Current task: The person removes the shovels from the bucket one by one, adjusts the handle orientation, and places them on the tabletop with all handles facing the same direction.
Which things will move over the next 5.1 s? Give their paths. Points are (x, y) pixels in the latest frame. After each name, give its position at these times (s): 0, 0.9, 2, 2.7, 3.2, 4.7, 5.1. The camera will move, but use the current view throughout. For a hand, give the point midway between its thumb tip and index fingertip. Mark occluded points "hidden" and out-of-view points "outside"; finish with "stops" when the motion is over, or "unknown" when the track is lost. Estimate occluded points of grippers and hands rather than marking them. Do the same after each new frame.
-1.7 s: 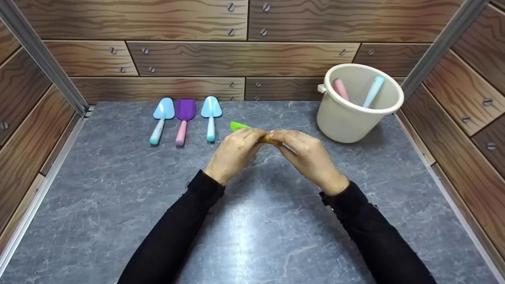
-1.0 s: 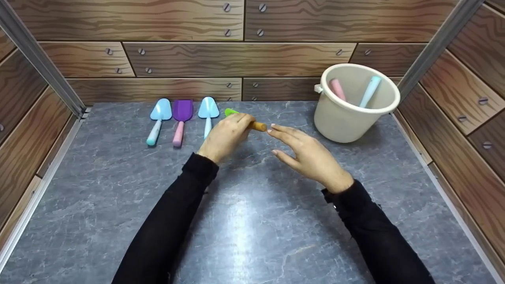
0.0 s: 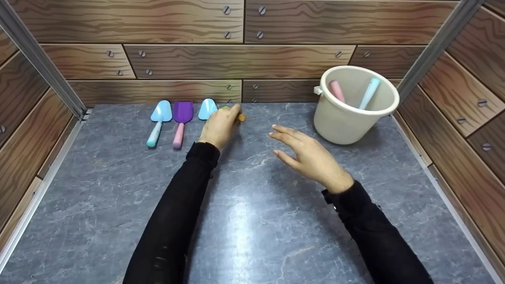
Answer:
left hand: (247, 121) (246, 132) (248, 138) (259, 127) (264, 127) (289, 146) (293, 151)

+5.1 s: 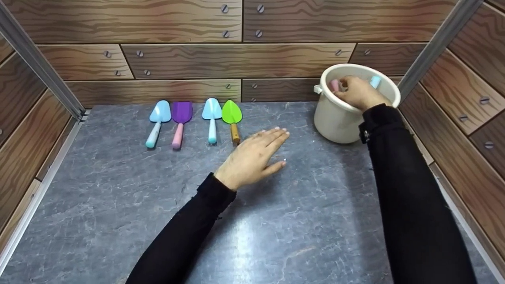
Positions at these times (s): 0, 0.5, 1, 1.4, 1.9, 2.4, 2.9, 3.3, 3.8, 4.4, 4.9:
purple shovel with pink handle: (339, 91) (337, 91) (335, 93) (336, 93) (343, 92) (345, 93) (348, 92) (352, 87) (359, 76) (364, 65) (356, 62)
right hand: (340, 91) (336, 94) (336, 99) (336, 97) (347, 96) (349, 90) (355, 80) (359, 72) (364, 62) (368, 47) (361, 48)

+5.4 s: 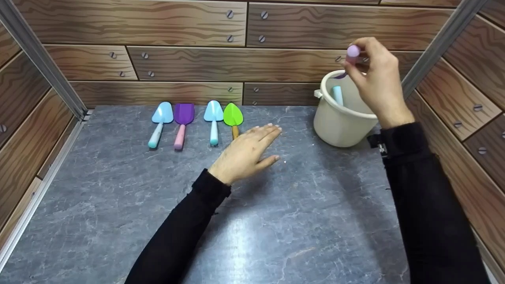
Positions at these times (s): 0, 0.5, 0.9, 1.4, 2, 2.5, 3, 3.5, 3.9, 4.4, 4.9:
purple shovel with pink handle: (348, 68) (331, 76) (315, 83) (299, 96) (287, 108) (281, 115) (280, 118) (278, 121) (277, 122) (273, 123) (268, 123)
left hand: (286, 147) (282, 143) (277, 141) (273, 140) (268, 141) stops
right hand: (352, 63) (337, 75) (320, 88) (306, 100) (294, 110) (287, 117) (284, 121) (281, 127) (279, 130) (276, 137) (272, 139)

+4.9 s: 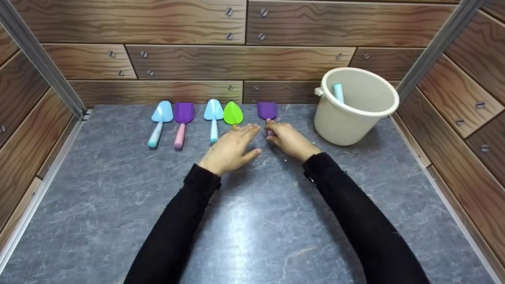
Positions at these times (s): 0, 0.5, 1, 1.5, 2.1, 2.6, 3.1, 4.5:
left hand: (267, 143) (266, 143) (269, 143) (274, 142) (280, 144) (285, 146) (289, 148) (287, 150)
right hand: (272, 138) (272, 142) (281, 126) (292, 110) (306, 93) (328, 86) (350, 92) (339, 103)

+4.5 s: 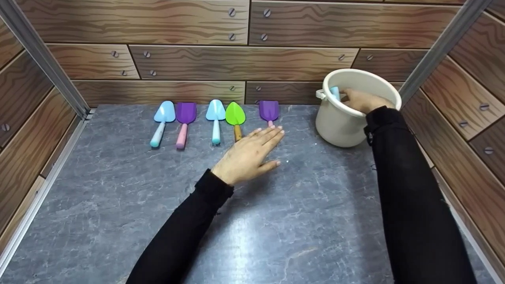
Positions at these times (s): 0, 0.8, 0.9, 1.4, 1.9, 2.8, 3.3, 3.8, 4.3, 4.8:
light blue trowel with teal-tipped handle: (337, 96) (336, 92) (336, 92) (336, 90) (340, 90) (347, 83) (352, 77) (357, 68) (360, 66) (356, 68)
right hand: (341, 105) (335, 94) (335, 94) (339, 89) (349, 78) (362, 65) (367, 58) (374, 52) (377, 53) (372, 62)

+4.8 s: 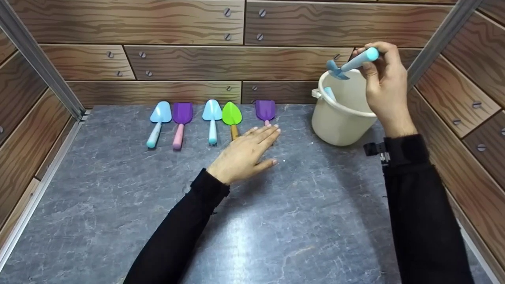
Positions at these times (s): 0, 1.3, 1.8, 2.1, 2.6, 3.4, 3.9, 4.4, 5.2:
light blue trowel with teal-tipped handle: (350, 65) (310, 100) (294, 113) (285, 119) (274, 127) (267, 134) (249, 142) (233, 150) (203, 163)
right hand: (367, 61) (330, 101) (315, 114) (308, 122) (299, 135) (294, 139) (287, 142) (275, 156) (270, 174)

